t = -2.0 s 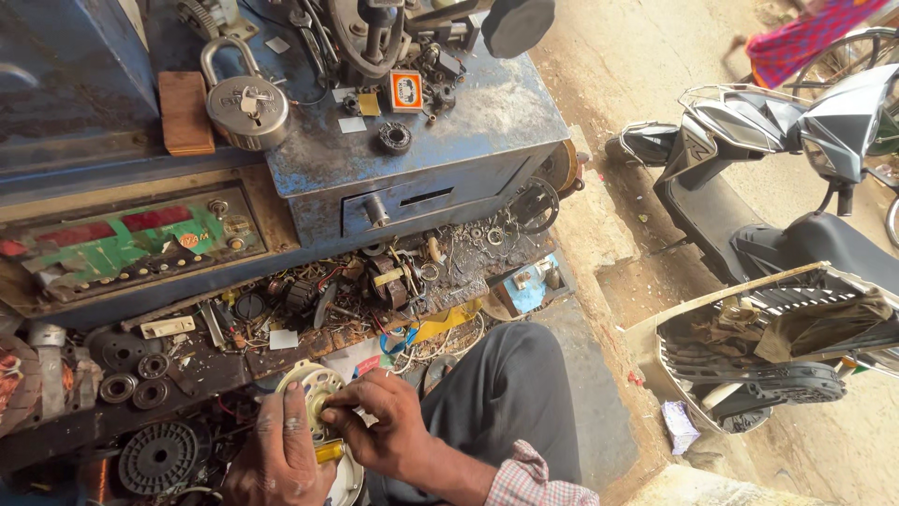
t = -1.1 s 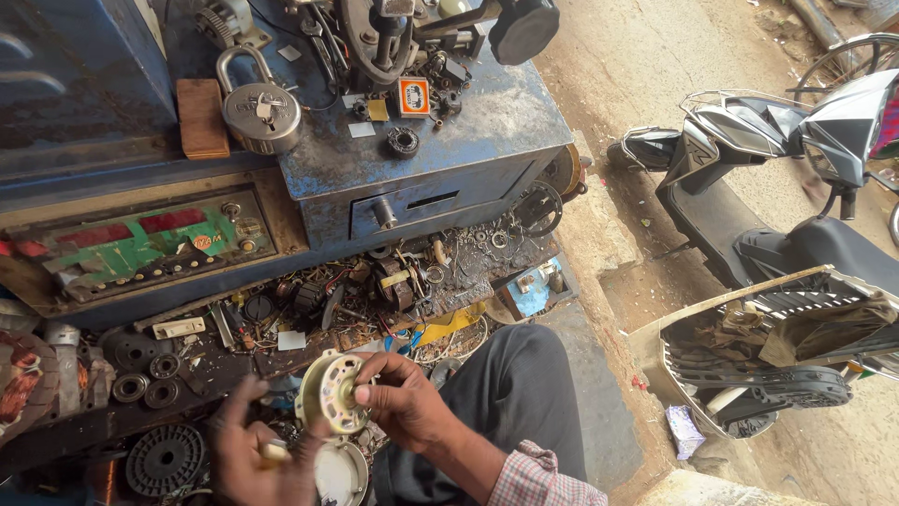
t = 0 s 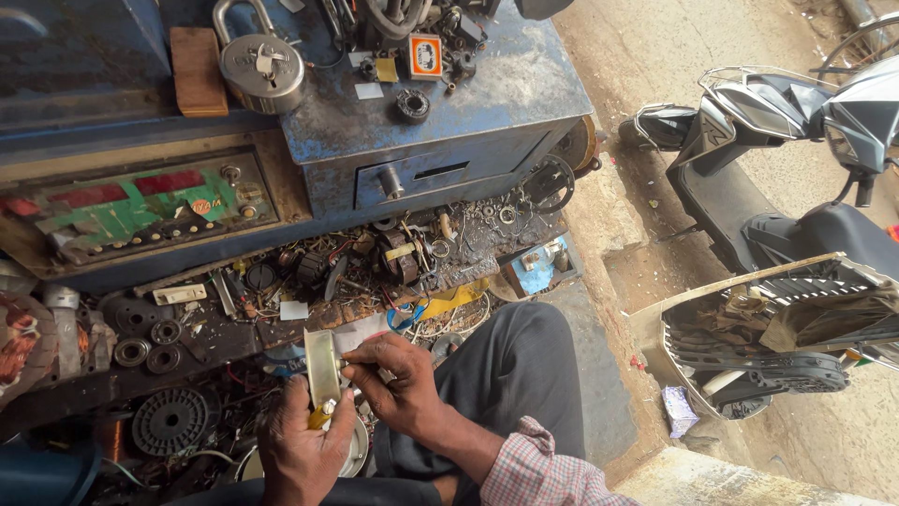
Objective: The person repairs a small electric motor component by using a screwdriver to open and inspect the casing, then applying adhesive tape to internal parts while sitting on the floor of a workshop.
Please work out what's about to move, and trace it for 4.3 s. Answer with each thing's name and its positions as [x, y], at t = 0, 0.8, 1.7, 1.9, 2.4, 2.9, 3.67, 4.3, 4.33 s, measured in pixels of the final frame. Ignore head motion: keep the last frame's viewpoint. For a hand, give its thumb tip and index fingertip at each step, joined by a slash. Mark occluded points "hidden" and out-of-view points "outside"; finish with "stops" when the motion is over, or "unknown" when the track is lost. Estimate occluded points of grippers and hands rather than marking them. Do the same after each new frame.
round metal motor end cover: [323, 368] [374, 369] [341, 359] [341, 363] [337, 361] [332, 357] [326, 364] stops
yellow-handled screwdriver: [320, 416] [322, 463] [302, 413] [306, 413] [286, 409] [304, 408] [301, 419] [292, 421] [288, 424]
left hand: [349, 395]/[329, 387] [388, 444]/[334, 386] [345, 394]/[342, 378] [348, 392]/[342, 377] [330, 391]/[330, 388] [345, 387]/[340, 388] [341, 398]/[334, 406] [333, 407]/[328, 400] [335, 410]/[330, 400]
right hand: [344, 372]/[347, 357] [398, 361]/[367, 348] [363, 373]/[350, 325] [363, 377]/[351, 325] [383, 338]/[354, 331] [358, 366]/[355, 347] [348, 376]/[350, 360] [354, 378]/[371, 331] [356, 384]/[370, 327]

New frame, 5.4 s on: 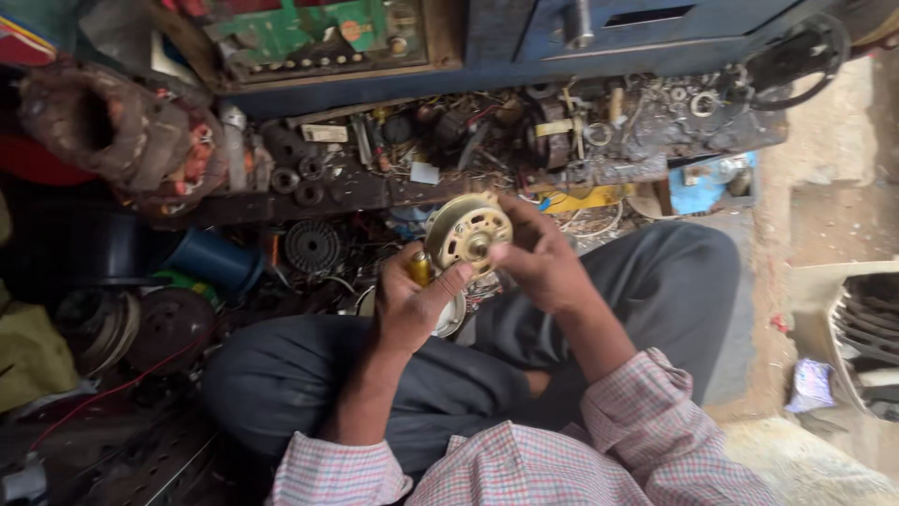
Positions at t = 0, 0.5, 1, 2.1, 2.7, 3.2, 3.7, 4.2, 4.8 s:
round metal motor end cover: [469, 236] [458, 230] [464, 231] [455, 227] stops
yellow-handled screwdriver: [420, 267] [428, 283] [438, 283] [437, 272] [421, 273] [416, 266] [413, 264] [413, 262] [423, 267]
left hand: [465, 266]/[463, 254] [465, 259]/[443, 260] [468, 262]/[455, 244] [461, 258]/[439, 260] [456, 269]/[442, 270] [449, 261]/[425, 264] [451, 262]/[438, 252] [454, 260]/[438, 262] [460, 264]/[432, 274]
right hand: [495, 252]/[484, 201] [484, 257]/[490, 240] [479, 247]/[487, 235] [473, 244]/[473, 238] [474, 253]/[485, 246] [470, 242]/[469, 238] [472, 246]/[473, 239] [472, 243]/[474, 235] [477, 248]/[483, 237]

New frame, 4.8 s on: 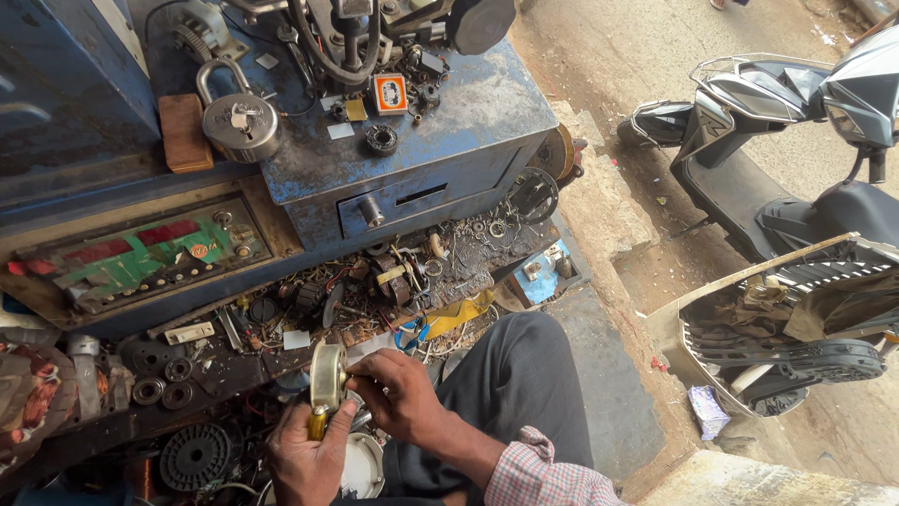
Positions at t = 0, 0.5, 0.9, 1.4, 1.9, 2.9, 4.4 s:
round metal motor end cover: [329, 377] [341, 379] [322, 373] [324, 374] [333, 377] [338, 377] [355, 397]
yellow-handled screwdriver: [317, 423] [332, 425] [304, 420] [308, 420] [321, 424] [329, 426] [294, 429]
left hand: [351, 406]/[329, 426] [355, 408]/[338, 413] [337, 400]/[328, 401] [343, 401]/[327, 408] [353, 404]/[333, 410] [356, 406]/[333, 407] [323, 403]/[307, 388]
right hand: [352, 384]/[353, 374] [354, 382]/[359, 387] [348, 391]/[348, 373] [354, 390]/[347, 367] [348, 379]/[345, 384] [351, 382]/[348, 384] [369, 368]/[349, 372]

